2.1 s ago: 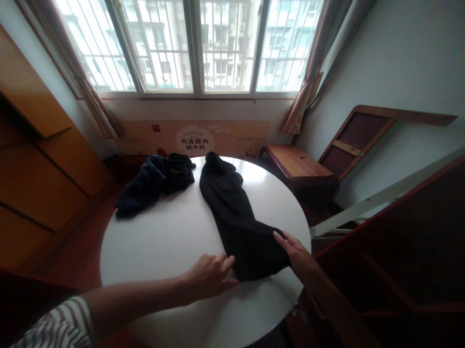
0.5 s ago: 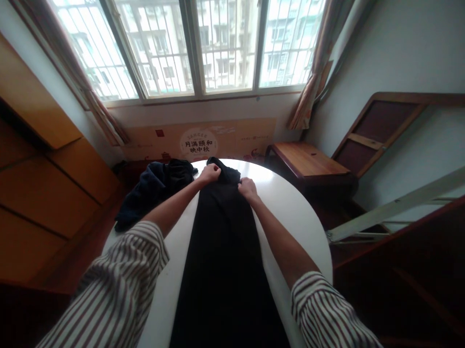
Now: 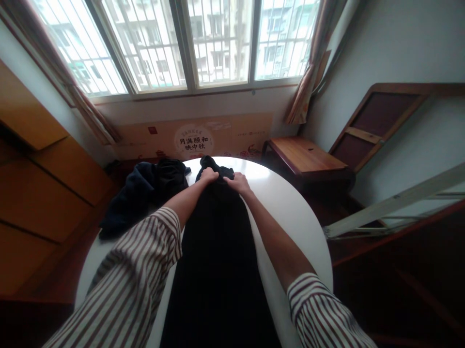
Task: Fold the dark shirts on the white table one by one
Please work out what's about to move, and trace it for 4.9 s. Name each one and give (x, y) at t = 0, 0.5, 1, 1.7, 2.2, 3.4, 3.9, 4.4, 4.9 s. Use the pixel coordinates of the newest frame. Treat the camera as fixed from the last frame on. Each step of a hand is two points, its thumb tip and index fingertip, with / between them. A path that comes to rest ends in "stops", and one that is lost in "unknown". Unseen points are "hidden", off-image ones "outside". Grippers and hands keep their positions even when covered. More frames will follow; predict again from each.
black polo shirt with white stripes: (219, 242) (221, 242) (221, 238) (219, 235) (222, 252) (222, 249) (222, 250) (219, 253) (222, 250)
left hand: (219, 174)/(214, 174) (216, 171)/(217, 173) (224, 226)/(222, 208) (239, 307)/(247, 269) outside (195, 234)/(195, 224) (190, 254)/(194, 241) (235, 187)/(226, 189) (226, 181)/(226, 187)
right hand: (225, 180)/(229, 179) (226, 175)/(229, 178) (216, 170)/(219, 164) (208, 182)/(206, 174) (225, 194)/(225, 183) (243, 234)/(247, 229) (245, 232)/(246, 227) (232, 231)/(234, 220) (248, 210)/(247, 206)

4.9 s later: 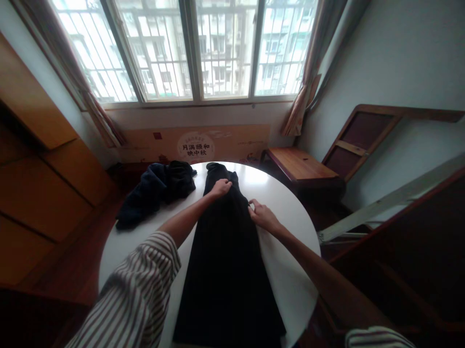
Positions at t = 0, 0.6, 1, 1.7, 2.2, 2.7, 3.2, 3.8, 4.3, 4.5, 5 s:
black polo shirt with white stripes: (225, 244) (223, 239) (250, 224) (252, 219) (246, 220) (245, 228) (244, 225) (244, 235) (241, 245) (242, 244) (240, 236)
left hand: (230, 183)/(229, 188) (202, 185)/(196, 182) (199, 170)/(197, 169) (221, 218)/(226, 218) (207, 237)/(217, 224) (198, 247)/(204, 249) (199, 255)/(218, 234) (183, 261)/(190, 264) (218, 211)/(227, 212) (231, 201)/(232, 195) (226, 210)/(227, 206)
right hand: (249, 208)/(249, 205) (235, 188)/(237, 186) (268, 173)/(270, 171) (279, 282)/(267, 268) (287, 267)/(279, 257) (286, 223)/(277, 213) (276, 281)/(269, 268) (317, 301)/(303, 304) (249, 211)/(247, 205) (247, 203)/(248, 195) (252, 218)/(250, 207)

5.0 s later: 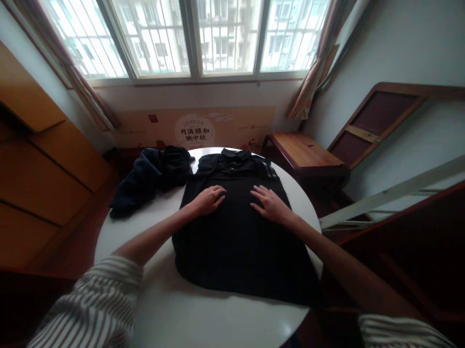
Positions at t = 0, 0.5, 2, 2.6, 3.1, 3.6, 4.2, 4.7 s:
left hand: (225, 200)/(227, 196) (173, 284)/(175, 286) (215, 172)/(211, 162) (202, 172)/(203, 170) (204, 156)/(203, 161) unknown
right hand: (252, 208)/(251, 197) (293, 306)/(288, 309) (275, 168)/(274, 165) (261, 163)/(261, 164) (228, 181)/(229, 178) unknown

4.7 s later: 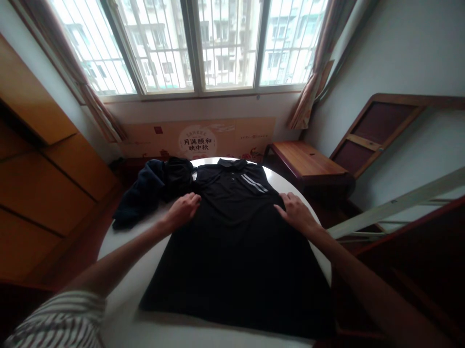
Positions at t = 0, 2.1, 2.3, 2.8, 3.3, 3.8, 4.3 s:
black polo shirt with white stripes: (238, 244) (241, 200) (239, 195) (237, 194) (238, 193) (238, 204) (234, 254)
left hand: (196, 207)/(200, 203) (187, 165)/(185, 166) (193, 162)/(193, 162) (197, 164)/(196, 164) (199, 218)/(204, 212) (180, 232)/(193, 228) (186, 305)/(199, 295)
right hand: (276, 207)/(278, 200) (294, 167)/(293, 168) (284, 165)/(284, 166) (273, 163)/(274, 162) (285, 222)/(275, 216) (305, 231)/(287, 228) (308, 274)/(281, 253)

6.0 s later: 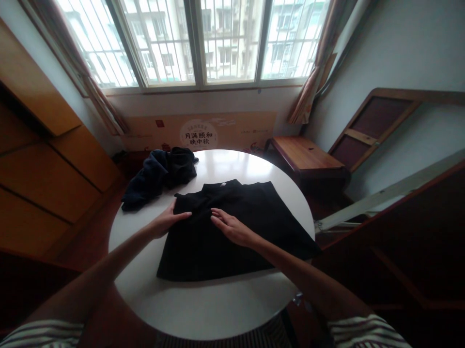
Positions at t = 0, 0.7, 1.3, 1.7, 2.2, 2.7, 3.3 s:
black polo shirt with white stripes: (234, 232) (264, 224) (262, 224) (260, 224) (265, 223) (265, 223) (264, 217)
left hand: (193, 212)/(189, 199) (273, 192)/(272, 185) (262, 186)/(252, 182) (256, 181)/(253, 178) (270, 174)/(270, 172) (279, 189)/(279, 186) (262, 268)/(258, 268)
right hand: (210, 218)/(208, 209) (286, 197)/(277, 201) (283, 215)/(282, 205) (289, 211)/(283, 204) (312, 225)/(298, 223) (310, 232)/(303, 224) (311, 235)/(313, 236)

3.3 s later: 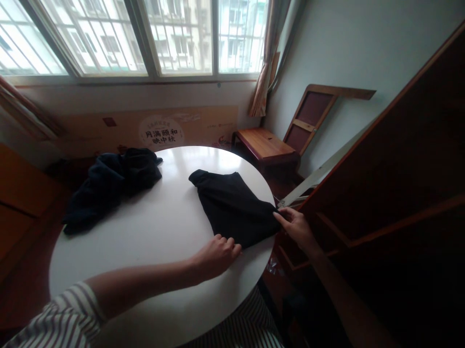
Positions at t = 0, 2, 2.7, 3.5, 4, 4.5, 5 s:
black polo shirt with white stripes: (234, 207) (235, 216) (192, 205) (191, 205) (193, 206) (193, 206) (200, 225)
left hand: (237, 254)/(234, 255) (211, 190)/(199, 181) unknown
right hand: (274, 213)/(275, 214) (265, 218)/(270, 210) (224, 209)/(224, 201) (212, 222)/(204, 206) (229, 226)/(217, 223) (228, 232)/(221, 228) (213, 196)/(219, 197)

